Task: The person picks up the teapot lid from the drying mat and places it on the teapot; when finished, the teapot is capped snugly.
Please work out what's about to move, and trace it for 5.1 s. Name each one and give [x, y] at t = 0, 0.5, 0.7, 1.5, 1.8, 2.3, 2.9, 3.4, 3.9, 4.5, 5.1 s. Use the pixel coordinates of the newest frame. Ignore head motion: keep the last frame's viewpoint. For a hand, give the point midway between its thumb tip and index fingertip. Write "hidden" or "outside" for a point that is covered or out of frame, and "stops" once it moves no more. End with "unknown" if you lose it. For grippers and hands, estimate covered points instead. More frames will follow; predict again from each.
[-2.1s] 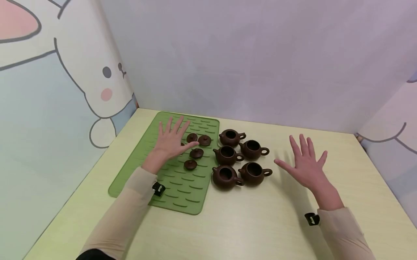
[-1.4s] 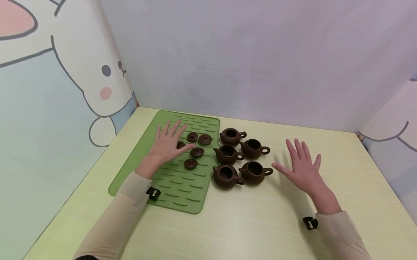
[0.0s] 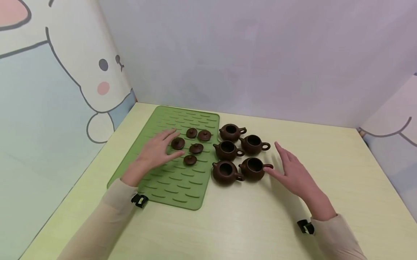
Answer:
brown clay teapot lid: [190, 160] [190, 160] [190, 160] [190, 160] [190, 160] [190, 160] [190, 160] [191, 160] [191, 160] [195, 159] [206, 158]
left hand: [180, 143] [182, 148] [183, 150] [185, 156] [187, 156] [189, 157] [190, 158] [190, 159] [191, 158] [195, 157] [206, 156]
right hand: [272, 156] [270, 160] [269, 161] [268, 162] [268, 163] [264, 167] [261, 171] [256, 174] [254, 176] [250, 179] [245, 181]

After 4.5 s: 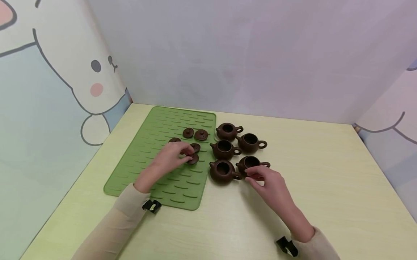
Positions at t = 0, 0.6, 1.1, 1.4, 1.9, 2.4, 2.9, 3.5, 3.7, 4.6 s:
brown clay teapot lid: [192, 159] [203, 158] [215, 160] [222, 164] [224, 168] stops
left hand: [192, 157] [203, 156] [215, 158] [222, 162] [225, 166] [225, 166] [219, 158] [211, 151] [208, 150] [193, 144]

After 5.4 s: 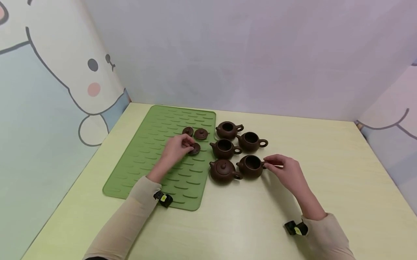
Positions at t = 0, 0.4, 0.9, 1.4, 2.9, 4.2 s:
brown clay teapot lid: [194, 148] [194, 149] [195, 148] [201, 146] [229, 146] [254, 163]
left hand: [193, 146] [193, 146] [193, 145] [199, 144] [229, 144] [257, 160]

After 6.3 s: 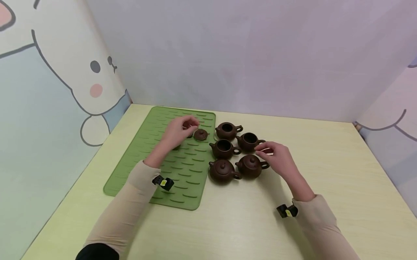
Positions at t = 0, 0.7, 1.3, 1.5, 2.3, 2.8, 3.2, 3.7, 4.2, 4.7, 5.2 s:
brown clay teapot lid: hidden [175, 144] [175, 144] [175, 144] [175, 144] [174, 144] [175, 144] [178, 141] [187, 137] [201, 136] [213, 139]

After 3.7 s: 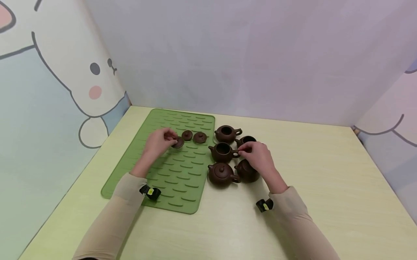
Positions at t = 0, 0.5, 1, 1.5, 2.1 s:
brown clay teapot lid: [177, 143] [186, 140] [200, 139] [212, 142] [221, 145]
left hand: [175, 139] [185, 137] [199, 136] [211, 137] [222, 142]

